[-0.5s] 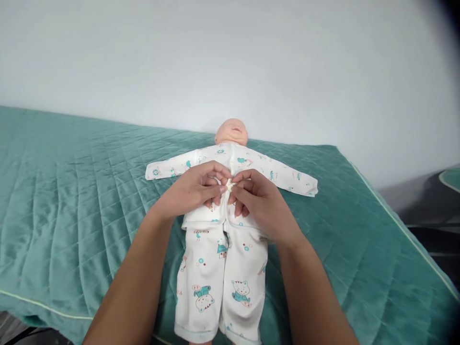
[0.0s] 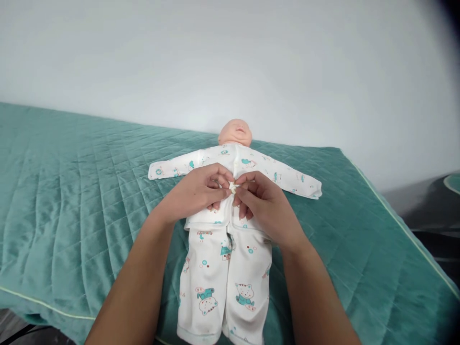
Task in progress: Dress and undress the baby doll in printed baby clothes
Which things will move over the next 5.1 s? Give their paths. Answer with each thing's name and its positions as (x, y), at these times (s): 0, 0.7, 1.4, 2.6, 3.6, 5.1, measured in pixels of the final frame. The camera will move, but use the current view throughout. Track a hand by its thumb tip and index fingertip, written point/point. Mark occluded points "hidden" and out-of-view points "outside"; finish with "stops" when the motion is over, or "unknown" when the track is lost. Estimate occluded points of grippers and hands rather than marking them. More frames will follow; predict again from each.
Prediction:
white baby shirt with teal print: (235, 168) (235, 173) (225, 178) (232, 182) (231, 187) (231, 187)
white baby pants with teal print: (226, 280) (226, 280) (226, 280) (226, 280) (222, 286) outside
left hand: (232, 191)/(234, 186) (235, 179)/(226, 192) (210, 157)/(213, 156) (148, 170)/(150, 157) (187, 318)/(190, 285) (174, 217)/(176, 208)
right hand: (237, 188)/(237, 185) (250, 177)/(250, 177) (238, 187)/(235, 167) (297, 194)/(310, 185) (244, 332)/(245, 319) (283, 229)/(279, 228)

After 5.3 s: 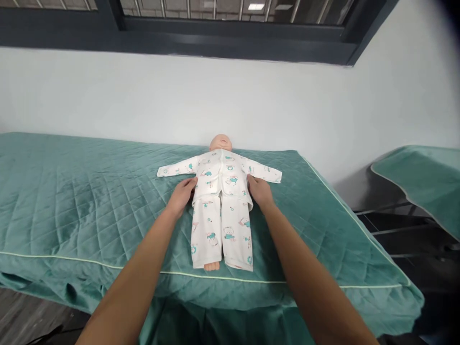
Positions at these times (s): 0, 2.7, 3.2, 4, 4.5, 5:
bundle of cream baby clothes: hidden hidden (147, 294) (306, 202) (315, 221) (315, 221)

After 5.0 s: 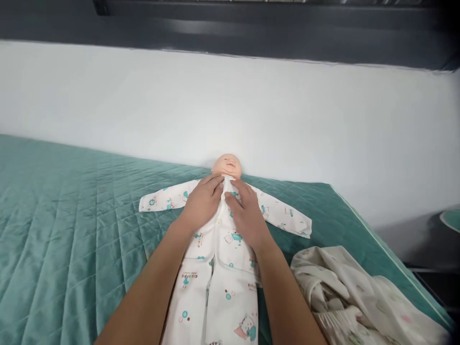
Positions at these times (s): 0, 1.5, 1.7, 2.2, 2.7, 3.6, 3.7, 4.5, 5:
left hand: (221, 184)/(228, 178) (221, 185)/(230, 177) (221, 186)/(231, 177) (221, 187)/(232, 180) (220, 185)/(230, 177) (223, 196)/(226, 196) (223, 197)/(226, 197) (227, 202)/(233, 205) (211, 218)/(218, 221)
right hand: (229, 193)/(229, 182) (225, 191)/(226, 182) (225, 191)/(225, 181) (226, 189)/(228, 180) (230, 192)/(231, 182) (227, 218)/(225, 202) (227, 218)/(225, 202) (234, 216)/(235, 201) (228, 223)/(224, 220)

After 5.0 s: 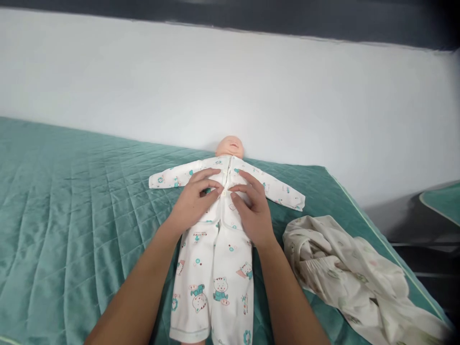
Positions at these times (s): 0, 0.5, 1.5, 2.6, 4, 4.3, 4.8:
white baby shirt with teal print: (226, 187) (225, 186) (227, 185) (190, 183) (265, 191) (265, 194) (266, 195)
left hand: (219, 190)/(225, 192) (223, 196)/(224, 199) (221, 195)/(225, 197) (179, 172)/(176, 172) (186, 171)/(191, 162) stops
right hand: (233, 194)/(230, 191) (228, 195)/(227, 196) (229, 195)/(226, 197) (257, 188)/(260, 186) (276, 203)/(280, 191) (271, 227)/(280, 209) (258, 250)/(265, 220)

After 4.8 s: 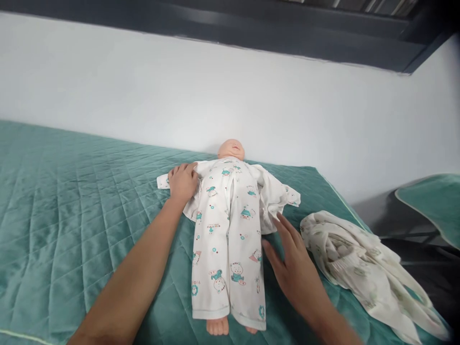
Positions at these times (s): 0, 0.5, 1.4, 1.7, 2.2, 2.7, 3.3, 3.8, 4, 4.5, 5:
white baby shirt with teal print: (268, 194) (192, 201) (195, 196) (197, 196) (197, 195) (199, 199) (271, 213) (273, 203) (273, 204) (271, 205) (271, 200)
baby doll: (230, 188) (230, 187) (235, 188) (242, 187) (239, 188) (234, 188) (240, 187) (230, 182) (229, 182) (224, 181) (218, 177)
left hand: (193, 171)/(197, 164) (194, 171)/(197, 164) (187, 169)/(191, 164) (186, 169)/(187, 166) (182, 174)/(177, 165) (197, 174)/(198, 159) (209, 172)/(215, 162) (265, 184)/(262, 181) (264, 183)/(263, 180) (263, 185)/(264, 179) (259, 174)/(260, 168)
right hand: (266, 241)/(271, 214) (201, 170)/(200, 163) (200, 173)/(202, 167) (210, 163)/(208, 159) (205, 165)/(203, 158) (214, 163)/(211, 157) (266, 180)/(261, 173) (270, 180)/(270, 178) (271, 179)/(271, 178) (272, 179)/(271, 181) (279, 176)/(277, 177)

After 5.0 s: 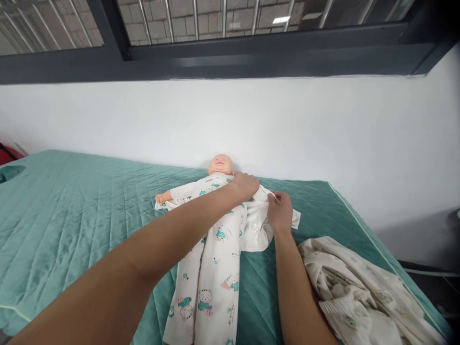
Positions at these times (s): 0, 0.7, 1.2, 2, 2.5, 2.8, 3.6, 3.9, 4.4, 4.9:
white baby shirt with teal print: (257, 220) (254, 221) (247, 222) stops
white baby pants with teal print: (208, 261) (208, 261) (208, 261) (204, 251) (200, 259) (200, 268) (203, 276) (202, 280) (202, 267) (204, 270)
left hand: (250, 191)/(253, 184) (240, 188)/(246, 184) (241, 193)/(243, 188) (209, 190)/(216, 184) (207, 194)/(209, 193) (202, 197)/(204, 200) (183, 229)/(186, 215) (182, 230)/(186, 216) (186, 216)/(191, 206) (180, 236)/(188, 230)
right hand: (271, 194)/(271, 194) (277, 195)/(273, 194) (273, 188)/(272, 185) (216, 202)/(226, 182) (215, 203)/(223, 204) (215, 205)/(226, 212) (230, 228)/(235, 228) (224, 245)/(236, 257) (220, 254)/(229, 236) (229, 241)/(233, 238)

